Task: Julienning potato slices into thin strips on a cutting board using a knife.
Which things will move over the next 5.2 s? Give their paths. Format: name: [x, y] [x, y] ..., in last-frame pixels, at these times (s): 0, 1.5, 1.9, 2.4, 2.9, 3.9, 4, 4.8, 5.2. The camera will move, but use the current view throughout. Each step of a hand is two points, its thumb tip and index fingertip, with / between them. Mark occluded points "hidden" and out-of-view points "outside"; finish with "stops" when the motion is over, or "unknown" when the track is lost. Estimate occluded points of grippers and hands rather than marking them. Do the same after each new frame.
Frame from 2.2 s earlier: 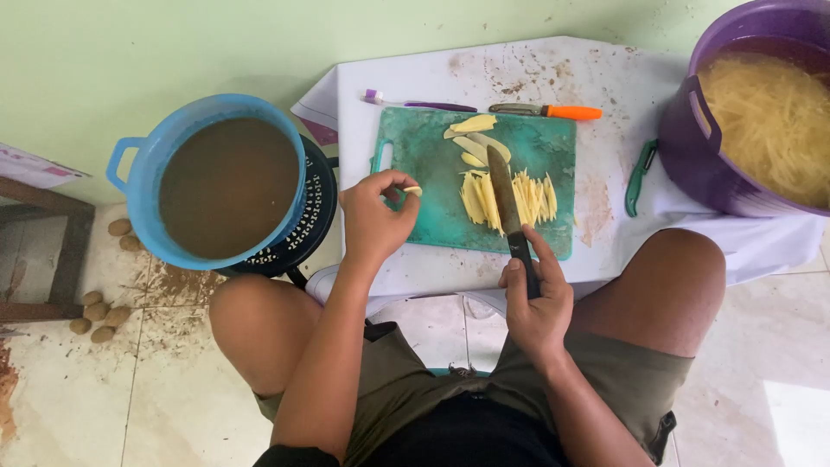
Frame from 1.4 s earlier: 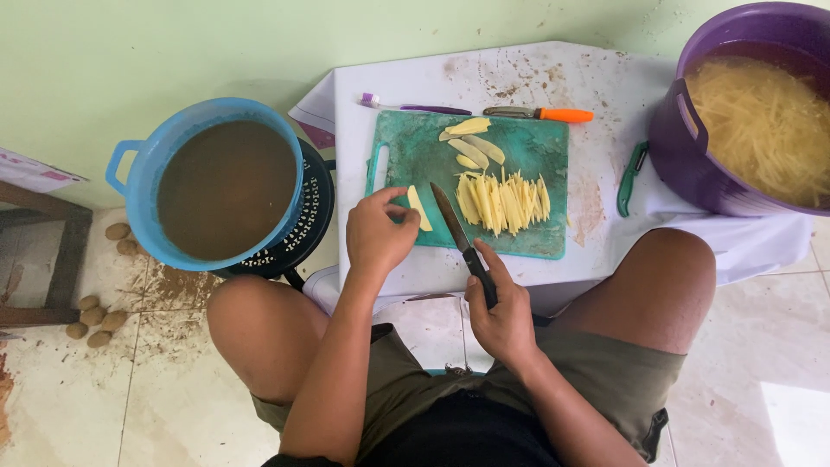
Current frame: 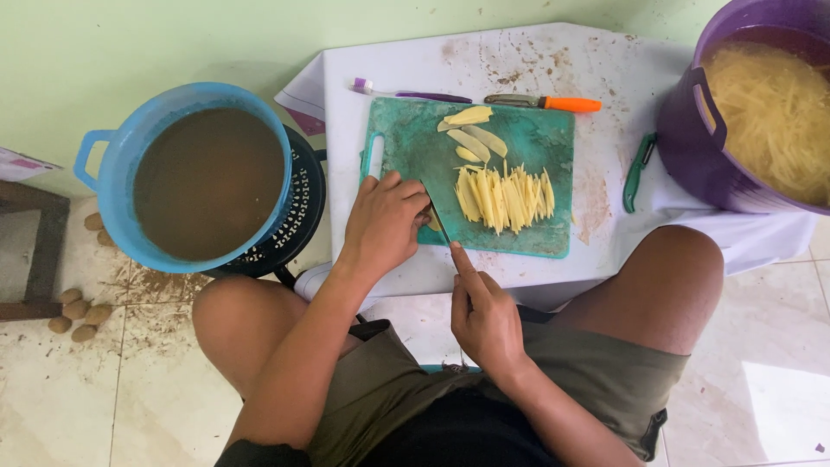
black-handled kitchen knife: [446, 237] [454, 256] [453, 241] [447, 239] [444, 237] [463, 239] [454, 241] [439, 233] [445, 231]
right hand: [463, 279]/[454, 240] [472, 309]/[468, 264] [472, 284]/[461, 244] [464, 281]/[455, 240] [461, 282]/[449, 240] [479, 283]/[470, 240] [471, 283]/[461, 240] [457, 282]/[444, 236] [462, 273]/[450, 231]

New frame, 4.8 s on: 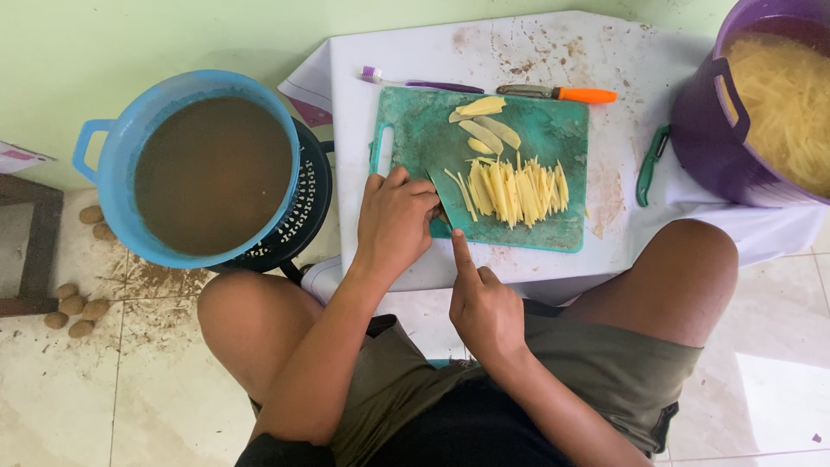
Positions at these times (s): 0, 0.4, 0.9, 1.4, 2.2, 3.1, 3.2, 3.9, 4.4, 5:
black-handled kitchen knife: [450, 226] [456, 223] [481, 242] [459, 233] [455, 227] [457, 234] [457, 235] [481, 229] [478, 229] [560, 211]
left hand: [429, 203]/[433, 214] [429, 207]/[433, 216] [427, 211]/[436, 213] [431, 209]/[435, 212] [433, 206]/[434, 216] [431, 209]/[438, 211] [431, 208]/[438, 213] [433, 208]/[438, 214] [409, 192]/[413, 186] [458, 143]/[460, 134]
right hand: [468, 275]/[456, 229] [474, 266]/[462, 223] [501, 294]/[494, 249] [482, 277]/[467, 236] [475, 269]/[463, 227] [477, 276]/[465, 234] [476, 278]/[463, 235] [499, 271]/[489, 229] [497, 269]/[485, 229] [563, 253]/[575, 214]

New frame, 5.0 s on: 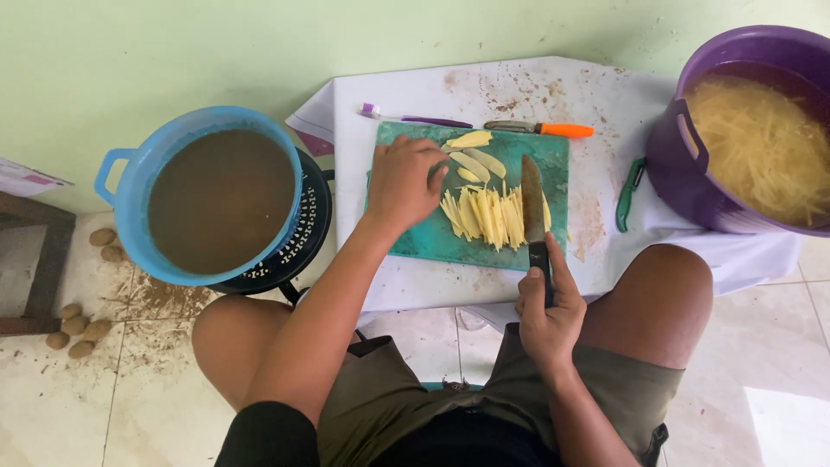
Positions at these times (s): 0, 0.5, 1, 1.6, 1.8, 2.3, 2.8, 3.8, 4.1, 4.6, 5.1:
black-handled kitchen knife: [536, 233] [536, 229] [520, 235] [449, 252] [445, 250] [446, 253] [440, 250] [440, 253] [446, 257] [438, 256] [451, 252]
small potato slice: [472, 136] [454, 147] [435, 159] [429, 226] [428, 231] stops
left hand: [442, 171]/[445, 164] [467, 148]/[469, 136] [433, 176]/[432, 158] [427, 227]/[424, 225] [420, 229]/[421, 226] [421, 229]/[423, 237] stops
right hand: [539, 273]/[549, 236] [540, 270]/[549, 232] [527, 272]/[533, 234] [465, 289]/[458, 252] [463, 286]/[453, 247] [466, 294]/[453, 254] [461, 296]/[447, 253] [459, 298]/[446, 255] [465, 297]/[451, 256] [459, 297]/[445, 256] [468, 292]/[456, 252]

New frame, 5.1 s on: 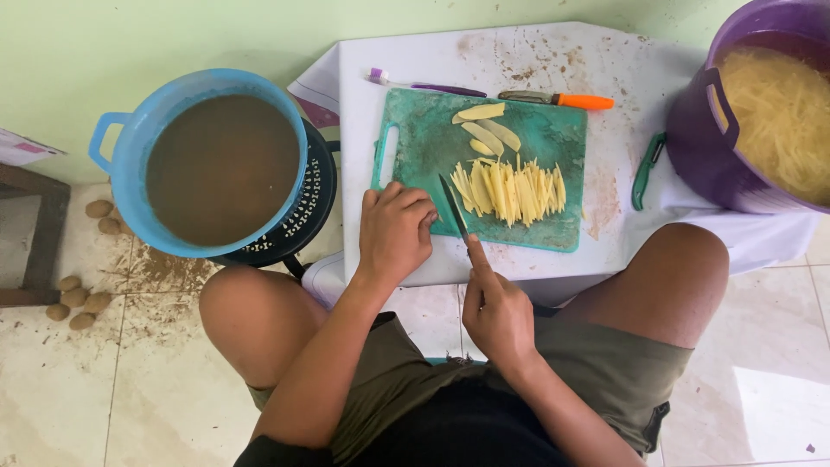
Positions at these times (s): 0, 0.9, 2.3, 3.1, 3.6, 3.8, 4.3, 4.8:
black-handled kitchen knife: [464, 233] [459, 247] [552, 219] [482, 245] [465, 246] [462, 241] [449, 236] [460, 248]
small potato slice: [438, 217] [465, 209] stops
long yellow potato slice: [482, 112] [482, 112] [495, 111] [429, 215] [435, 210] stops
left hand: [431, 209]/[434, 218] [427, 210]/[430, 211] [479, 119]/[474, 111] [419, 198]/[422, 201] [427, 219]/[428, 217] stops
right hand: [481, 276]/[470, 234] [481, 289]/[466, 248] [557, 255]/[563, 214] [503, 279]/[488, 239] [484, 282]/[471, 243] [481, 279]/[469, 240] [471, 282]/[454, 240] [480, 297]/[469, 252]

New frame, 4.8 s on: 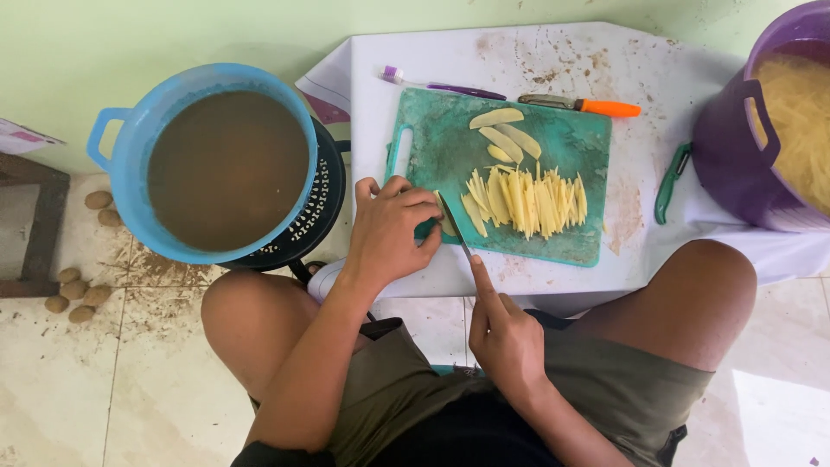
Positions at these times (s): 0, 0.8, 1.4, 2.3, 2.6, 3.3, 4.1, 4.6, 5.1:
black-handled kitchen knife: [468, 253] [459, 229] [456, 235] [461, 240] [457, 237] [465, 246] [481, 255] [464, 251] [493, 241]
long yellow potato slice: [445, 218] [448, 222] [446, 225] [446, 220] [445, 222] [443, 214] [442, 217] [460, 205] [480, 207]
left hand: [434, 225]/[437, 219] [436, 224]/[439, 219] [436, 224]/[440, 218] [437, 221]/[441, 222] [438, 223]/[442, 219] [438, 221]/[439, 223] [436, 218]/[440, 221] [421, 215]/[428, 212] [417, 214]/[425, 208]
right hand: [487, 304]/[478, 258] [481, 272]/[465, 231] [477, 280]/[462, 237] [482, 284]/[467, 242] [479, 281]/[461, 238] [484, 290]/[470, 247] [502, 298]/[488, 255] [486, 290]/[470, 250] [512, 281]/[498, 241]

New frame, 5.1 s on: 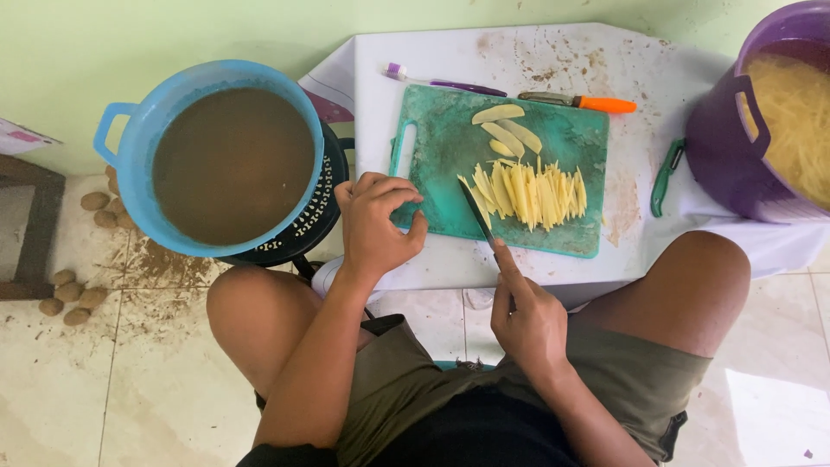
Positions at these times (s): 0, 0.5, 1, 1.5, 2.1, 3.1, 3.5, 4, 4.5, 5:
black-handled kitchen knife: [490, 237] [545, 224] [586, 218] [605, 210] [516, 240] [450, 228] [447, 226] [446, 223] [438, 209] [461, 219]
curved potato slice: [498, 113] [498, 113] [514, 110] [509, 104] [436, 207] stops
left hand: [416, 211]/[424, 205] [442, 170]/[444, 168] [497, 119]/[498, 111] [499, 114]/[506, 107] [426, 206]/[423, 186] [428, 205]/[432, 211] stops
right hand: [509, 276]/[496, 236] [551, 263]/[556, 222] [591, 253]/[571, 238] [597, 259]/[581, 225] [529, 269]/[513, 249] [471, 278]/[458, 229] [468, 279]/[453, 230] [466, 282]/[450, 228] [460, 266]/[444, 214] [477, 273]/[467, 222]

